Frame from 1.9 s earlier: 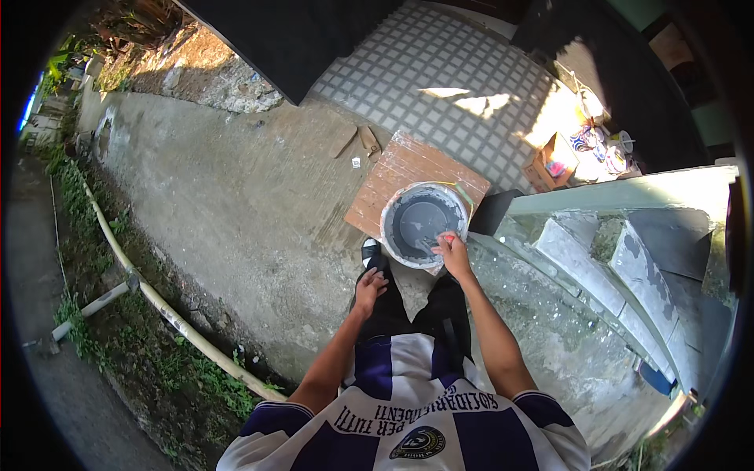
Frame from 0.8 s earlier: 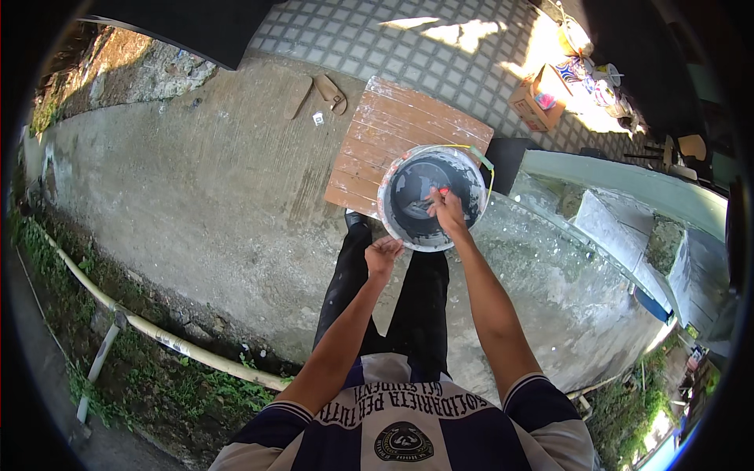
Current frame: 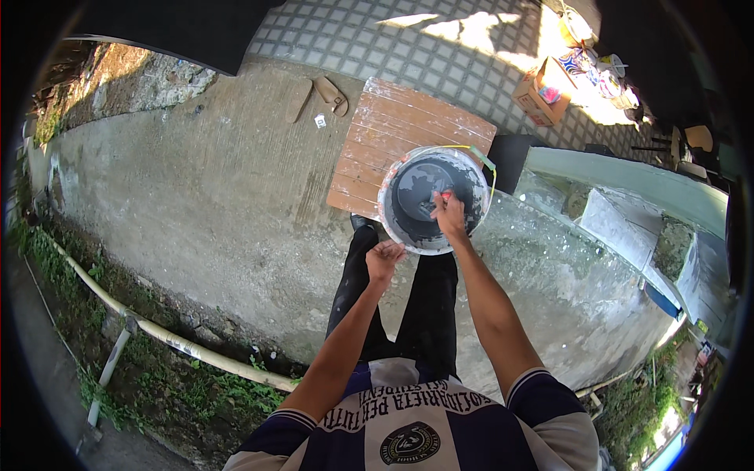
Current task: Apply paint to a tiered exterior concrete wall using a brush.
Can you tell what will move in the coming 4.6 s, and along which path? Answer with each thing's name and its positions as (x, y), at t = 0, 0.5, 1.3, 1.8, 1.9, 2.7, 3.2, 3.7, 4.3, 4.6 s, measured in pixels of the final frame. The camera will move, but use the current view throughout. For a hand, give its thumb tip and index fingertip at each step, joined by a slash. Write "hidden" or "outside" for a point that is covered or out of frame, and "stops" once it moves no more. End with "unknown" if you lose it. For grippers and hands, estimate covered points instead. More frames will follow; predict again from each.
wide paintbrush: (431, 206) (425, 209) (471, 228) (492, 296) (505, 297) (518, 390) (554, 376) (624, 348) (694, 327) (704, 318)
left hand: (400, 245)/(399, 242) (400, 245)/(399, 243) (352, 243)/(354, 239) (304, 233)/(305, 227) (320, 240)/(321, 231) (389, 278)/(390, 270) (473, 262)/(473, 255) (468, 260)/(469, 253) (463, 349)/(463, 349) (464, 348)/(461, 344)
right hand: (436, 192)/(438, 200) (428, 185)/(431, 194) (516, 236)/(495, 233) (505, 327)/(498, 308) (511, 329)/(505, 313) (499, 398)/(508, 390) (544, 387)/(546, 380) (616, 364)/(618, 355) (681, 340)/(690, 330) (691, 329)/(700, 322)

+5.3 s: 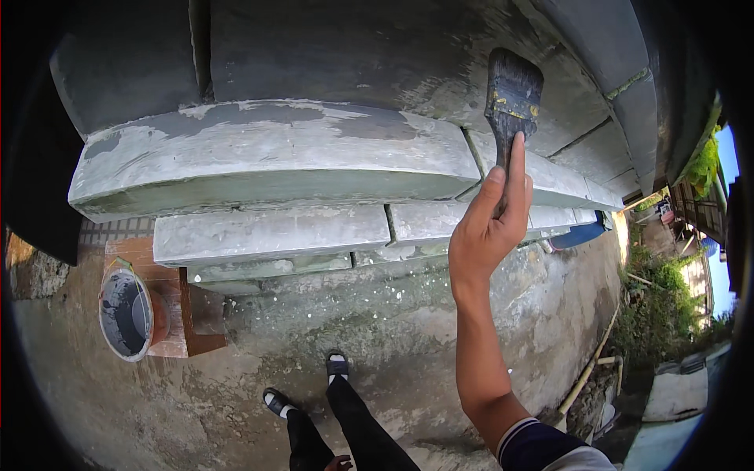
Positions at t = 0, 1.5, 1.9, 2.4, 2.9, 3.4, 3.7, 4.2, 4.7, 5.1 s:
wide paintbrush: (511, 120) (489, 57) (466, 65) (402, 19) (394, 20) (483, 77) (399, 48) (517, 77) (471, 115) (427, 116)
left hand: (348, 460)/(346, 452) (341, 460)/(340, 452) (345, 461)/(342, 453) (348, 461)/(345, 453) (345, 457)/(346, 455) (338, 454)/(338, 451) (331, 457)/(331, 453) (336, 458)/(335, 457) (317, 441)/(319, 438) (258, 440)/(259, 433)
right hand: (498, 176)/(520, 141) (476, 113)/(491, 69) (457, 131)/(478, 86) (389, 94)/(416, 35) (355, 77)/(395, 30) (463, 109)/(493, 90) (376, 109)/(406, 69) (495, 109)/(511, 90) (467, 162)/(477, 143) (409, 157)/(407, 154)

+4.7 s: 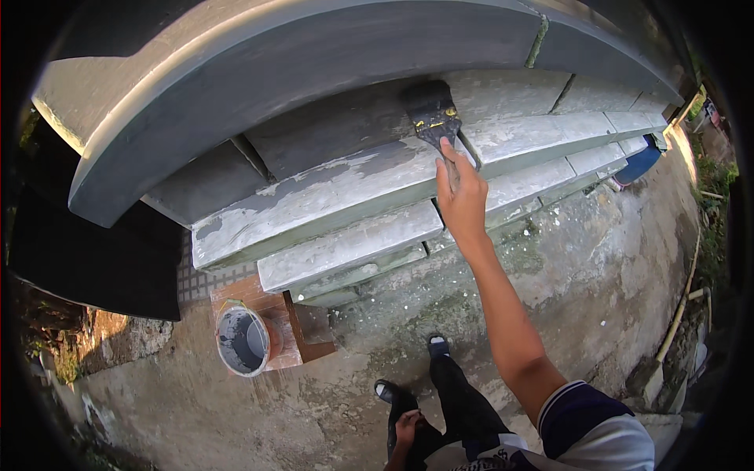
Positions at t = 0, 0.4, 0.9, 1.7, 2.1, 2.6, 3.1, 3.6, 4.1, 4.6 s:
wide paintbrush: (438, 127) (408, 143) (463, 125) (484, 128) (341, 172) (474, 104) (538, 110) (488, 102) (385, 132) (445, 123)
left hand: (416, 415)/(419, 412) (364, 420)/(364, 414) (362, 440)/(363, 434) (351, 427)/(352, 421) (359, 435)/(361, 428) (353, 435)/(357, 429) (342, 438)/(345, 431) (345, 441)/(348, 434) (345, 448)/(349, 440) (348, 436)/(350, 428)
right hand: (448, 163)/(451, 145) (404, 178)/(405, 173) (456, 154)/(463, 149) (491, 155)/(490, 146) (373, 191)/(374, 173) (474, 133)/(479, 119) (536, 133)/(540, 123) (500, 116)/(499, 104) (446, 163)/(435, 130) (456, 165)/(454, 137)

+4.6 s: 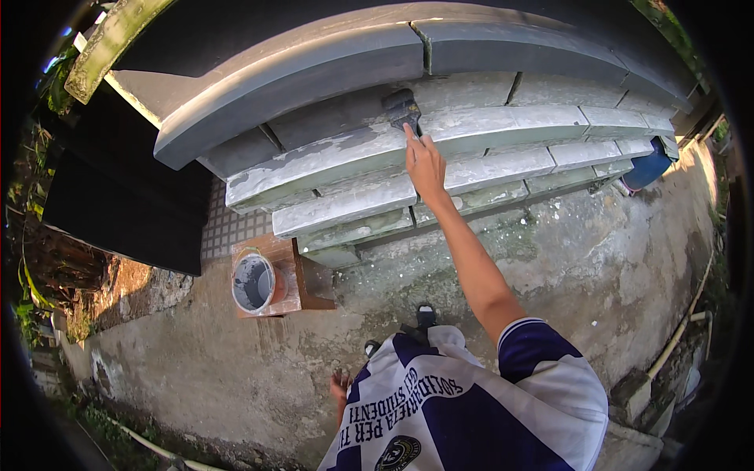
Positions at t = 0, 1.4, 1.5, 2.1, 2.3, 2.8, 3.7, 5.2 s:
wide paintbrush: (405, 114) (439, 90) (402, 102) (374, 110) (476, 91) (486, 93) (441, 112) (452, 128)
left hand: (329, 374)/(333, 369) (329, 376)/(333, 371) (326, 377)/(332, 372) (325, 378)/(329, 373) (321, 378)/(325, 375) (319, 382)/(322, 380) (320, 380)/(325, 374) (300, 366)/(306, 364)
right hand: (413, 143)/(411, 124) (424, 125)/(439, 104) (406, 138)/(414, 115) (381, 134)/(382, 117) (455, 107)/(463, 94) (465, 109)/(476, 96) (425, 139)/(441, 118) (446, 158)/(459, 142)

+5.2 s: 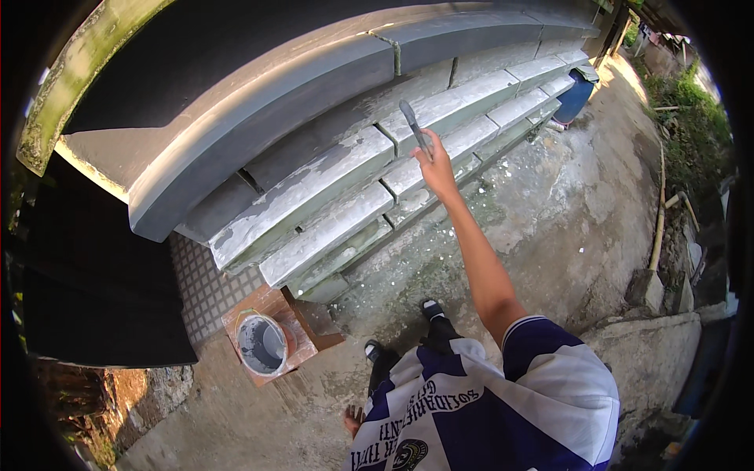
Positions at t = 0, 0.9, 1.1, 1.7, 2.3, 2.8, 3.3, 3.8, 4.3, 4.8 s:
wide paintbrush: (412, 121) (413, 102) (423, 93) (411, 111) (352, 137) (340, 149) (389, 132) (394, 125) (389, 110) (420, 103)
left hand: (343, 408)/(347, 404) (386, 404)/(384, 401) (378, 400)/(375, 397) (339, 387)/(338, 383) (340, 397)/(341, 394) (345, 394)/(343, 392) (357, 389)/(357, 387) (364, 392)/(367, 390) (358, 400)/(358, 396) (353, 398)/(352, 393)
right hand: (417, 150)/(422, 132) (425, 115)/(426, 105) (427, 110)/(429, 103) (410, 125)/(413, 125) (360, 139)/(361, 146) (355, 153)/(350, 158) (397, 140)/(399, 133) (393, 147)/(399, 137) (389, 136)/(394, 122) (424, 123)/(425, 109)

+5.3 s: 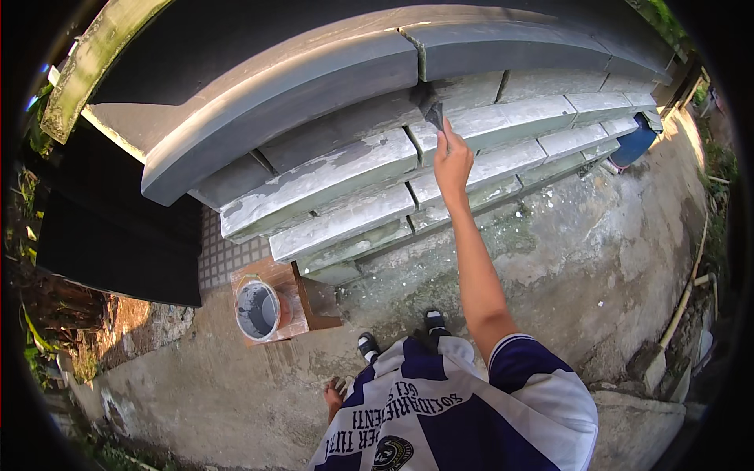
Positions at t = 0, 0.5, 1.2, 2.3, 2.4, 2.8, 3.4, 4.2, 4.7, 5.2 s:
wide paintbrush: (434, 113) (403, 122) (429, 110) (433, 219) (439, 224) (438, 295) (385, 132) (340, 153) (348, 151) (478, 117)
left hand: (331, 379)/(332, 376) (346, 380)/(346, 376) (350, 377)/(350, 376) (318, 357)/(321, 355) (318, 354)/(321, 352) (323, 320)/(320, 311) (320, 362)/(317, 355) (292, 365)/(290, 359) (284, 331)/(281, 321) (290, 352)/(290, 345)
right hand: (442, 134)/(446, 118) (416, 141)/(416, 124) (425, 138)/(432, 120) (449, 241)/(445, 230) (455, 251)/(451, 241) (435, 322)/(435, 317) (376, 150)/(382, 142) (342, 168)/(351, 153) (363, 165)/(371, 152) (473, 124)/(466, 131)

